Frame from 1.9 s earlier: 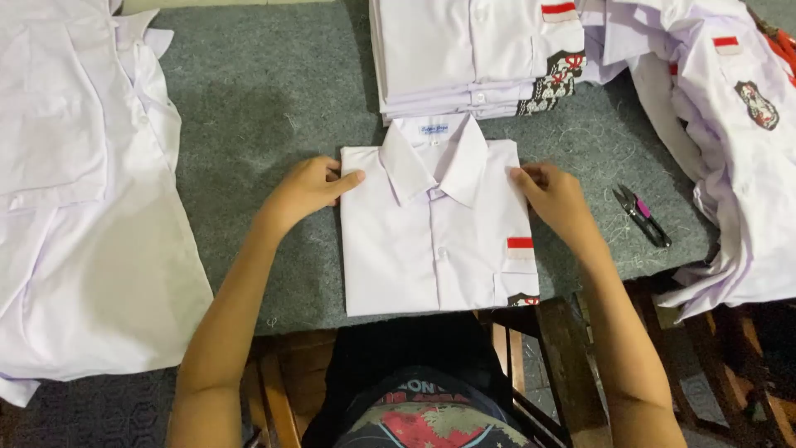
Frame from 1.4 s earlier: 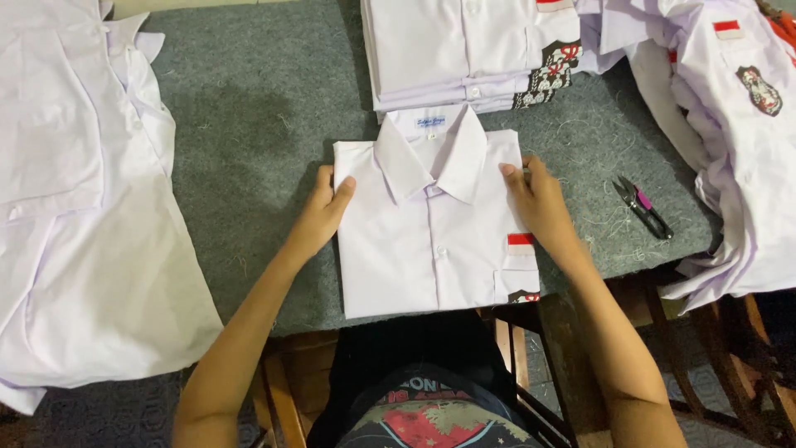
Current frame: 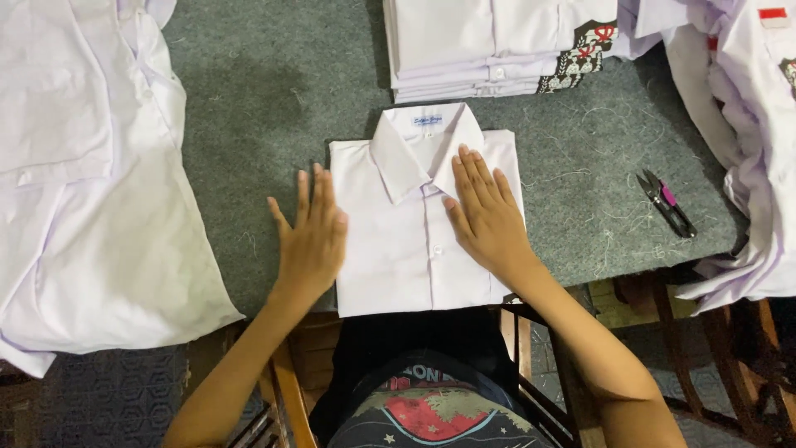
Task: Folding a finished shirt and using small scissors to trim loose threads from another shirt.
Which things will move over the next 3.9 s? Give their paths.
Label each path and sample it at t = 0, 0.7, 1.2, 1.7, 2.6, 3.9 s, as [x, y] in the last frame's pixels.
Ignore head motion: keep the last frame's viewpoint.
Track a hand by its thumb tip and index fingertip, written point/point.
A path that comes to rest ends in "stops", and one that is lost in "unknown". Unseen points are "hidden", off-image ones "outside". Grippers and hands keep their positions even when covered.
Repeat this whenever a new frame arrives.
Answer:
left hand: [342, 215]/[329, 174] [428, 268]/[425, 214] [424, 264]/[426, 213] [423, 263]/[427, 214] [373, 221]/[378, 180] [347, 189]/[331, 195]
right hand: [443, 201]/[453, 160] [425, 293]/[417, 247] [485, 311]/[490, 315] [439, 283]/[429, 251] [459, 263]/[448, 227] [502, 183]/[512, 198]

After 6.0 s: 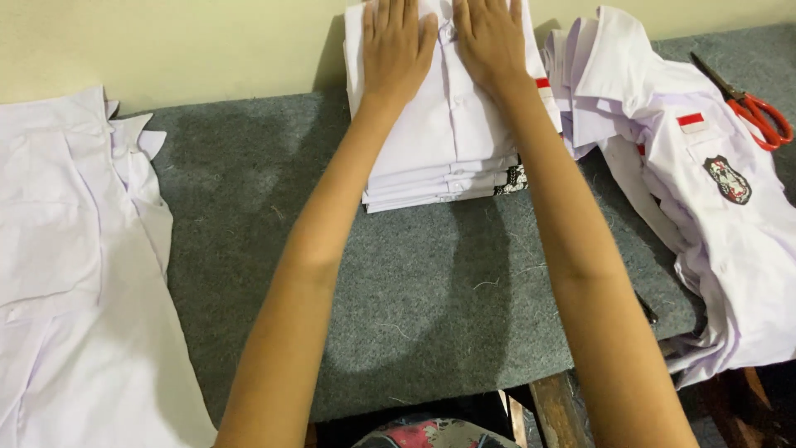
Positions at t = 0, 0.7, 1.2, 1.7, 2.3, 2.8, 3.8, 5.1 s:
unfolded white collared shirt: [85, 286] [85, 286] [85, 286] [85, 286] [85, 286] [85, 286] [69, 317] [418, 328]
left hand: [432, 17]/outside [438, 40]/[415, 5] [418, 145]/[405, 104] [384, 328]/[378, 289] [385, 329]/[380, 292] [379, 330]/[377, 293] [76, 303]/[87, 306] [315, 288]/[294, 228]

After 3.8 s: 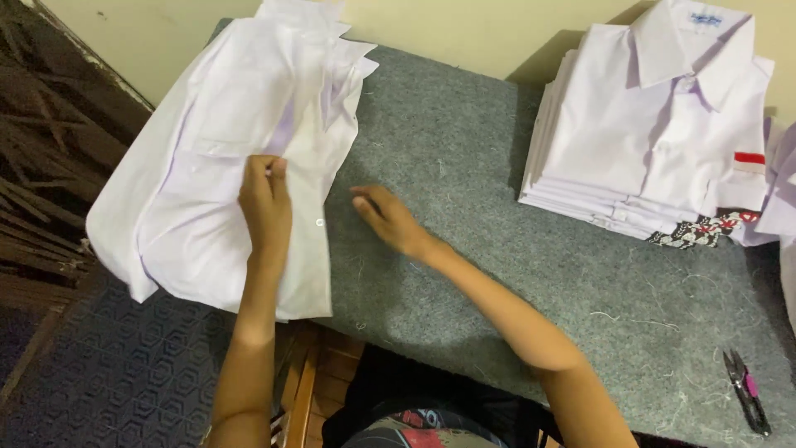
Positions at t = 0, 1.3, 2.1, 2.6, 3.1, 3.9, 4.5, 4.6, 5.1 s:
unfolded white collared shirt: [234, 174] [515, 324] [517, 264] [478, 285] [489, 278] [459, 286] [488, 298] stops
left hand: [283, 160]/[282, 167] [472, 238]/[479, 181] [515, 245]/[519, 225] [427, 314]/[430, 271] [477, 329]/[464, 271] [358, 228]/[349, 224] [382, 216]/[354, 235] [378, 208]/[343, 217] [562, 235]/[629, 216]
right hand: [357, 195]/[350, 190] [764, 307]/[753, 268] [517, 218]/[528, 156] [510, 230]/[495, 204] [587, 268]/[579, 282] [652, 308]/[635, 279] [685, 316]/[693, 349] [676, 317]/[707, 354] [667, 275]/[646, 280]

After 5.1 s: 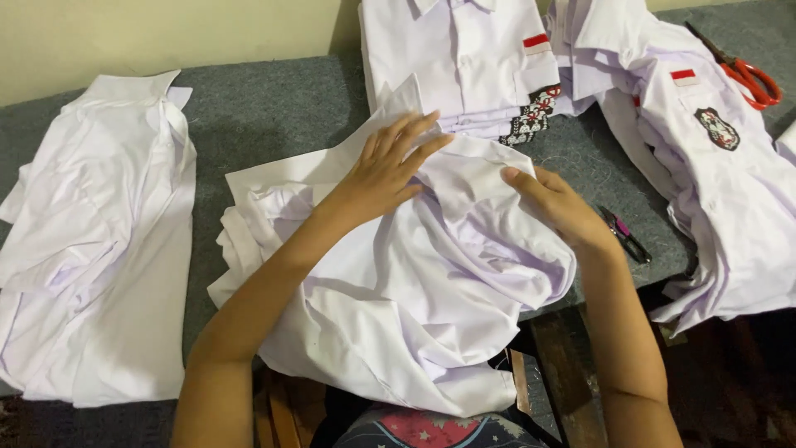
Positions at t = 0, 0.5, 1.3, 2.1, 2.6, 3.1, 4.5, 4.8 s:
unfolded white collared shirt: [398, 261] [394, 253] [380, 259] [385, 259] [369, 255] [364, 260] [357, 256] [353, 254]
left hand: [414, 178]/[449, 137] [343, 112]/[423, 85] [347, 99]/[394, 83] [354, 221]/[371, 219] [358, 192]/[371, 185] [413, 242]/[405, 159] [430, 242]/[440, 216] [439, 233]/[443, 235]
right hand: [502, 173]/[495, 184] [486, 219]/[465, 187] [500, 253]/[490, 225] [513, 252]/[516, 236] [487, 253]/[502, 192] [425, 259]/[448, 195] [450, 258]/[437, 234] [532, 233]/[526, 231]

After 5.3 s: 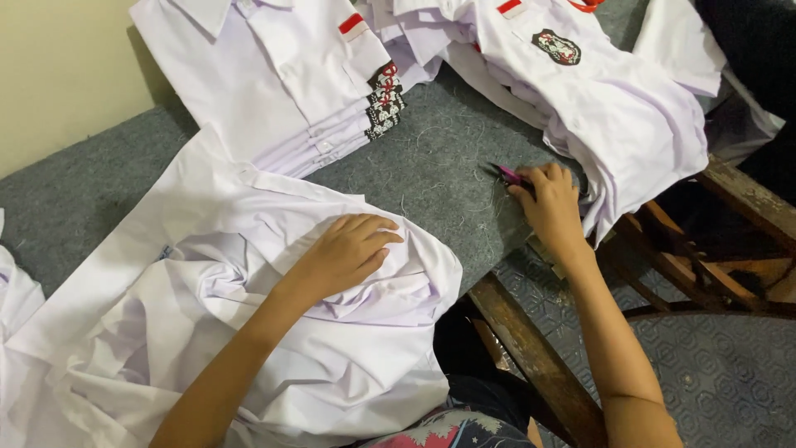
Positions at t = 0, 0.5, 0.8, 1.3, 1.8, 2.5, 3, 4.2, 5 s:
unfolded white collared shirt: [255, 299] [256, 312] [260, 321] [273, 318] [259, 315] [259, 315] [261, 319] [272, 313] [270, 317]
small black and pink thread snips: [515, 179] [475, 169] [390, 199] [359, 198] [419, 155] [434, 139] [336, 211] [331, 201] [336, 214]
left hand: [386, 252]/[396, 243] [319, 235]/[330, 231] [335, 237]/[337, 223] [362, 214]/[360, 214] [383, 171]/[379, 177] [358, 177]/[376, 156] [280, 231]/[283, 223] [314, 227]/[309, 224] [312, 225]/[311, 223]
right hand: [510, 187]/[521, 175] [474, 181]/[477, 173] [395, 208]/[392, 192] [369, 213]/[360, 201] [423, 170]/[421, 157] [436, 156]/[427, 147] [346, 207]/[334, 207] [342, 209]/[336, 192] [350, 216]/[343, 207]

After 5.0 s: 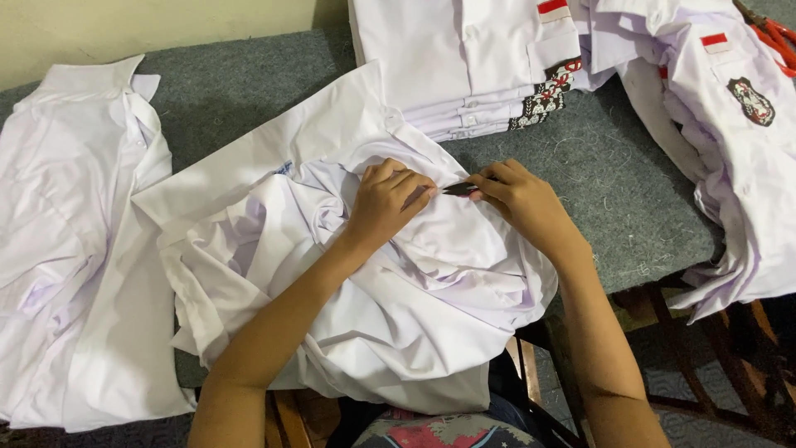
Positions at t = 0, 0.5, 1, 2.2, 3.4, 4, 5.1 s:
small black and pink thread snips: [466, 188] [466, 188] [469, 180] [433, 183] [463, 194] [539, 149] [431, 184]
left hand: [431, 191]/[430, 188] [432, 190]/[431, 188] [424, 178]/[423, 177] [412, 170]/[412, 167] [432, 196]/[432, 189] [403, 181]/[401, 177] [403, 179]/[397, 175]
right hand: [475, 195]/[470, 184] [474, 194]/[470, 185] [472, 190]/[471, 174] [436, 191]/[436, 177] [428, 208]/[437, 190] [518, 153]/[526, 139] [425, 193]/[432, 174]

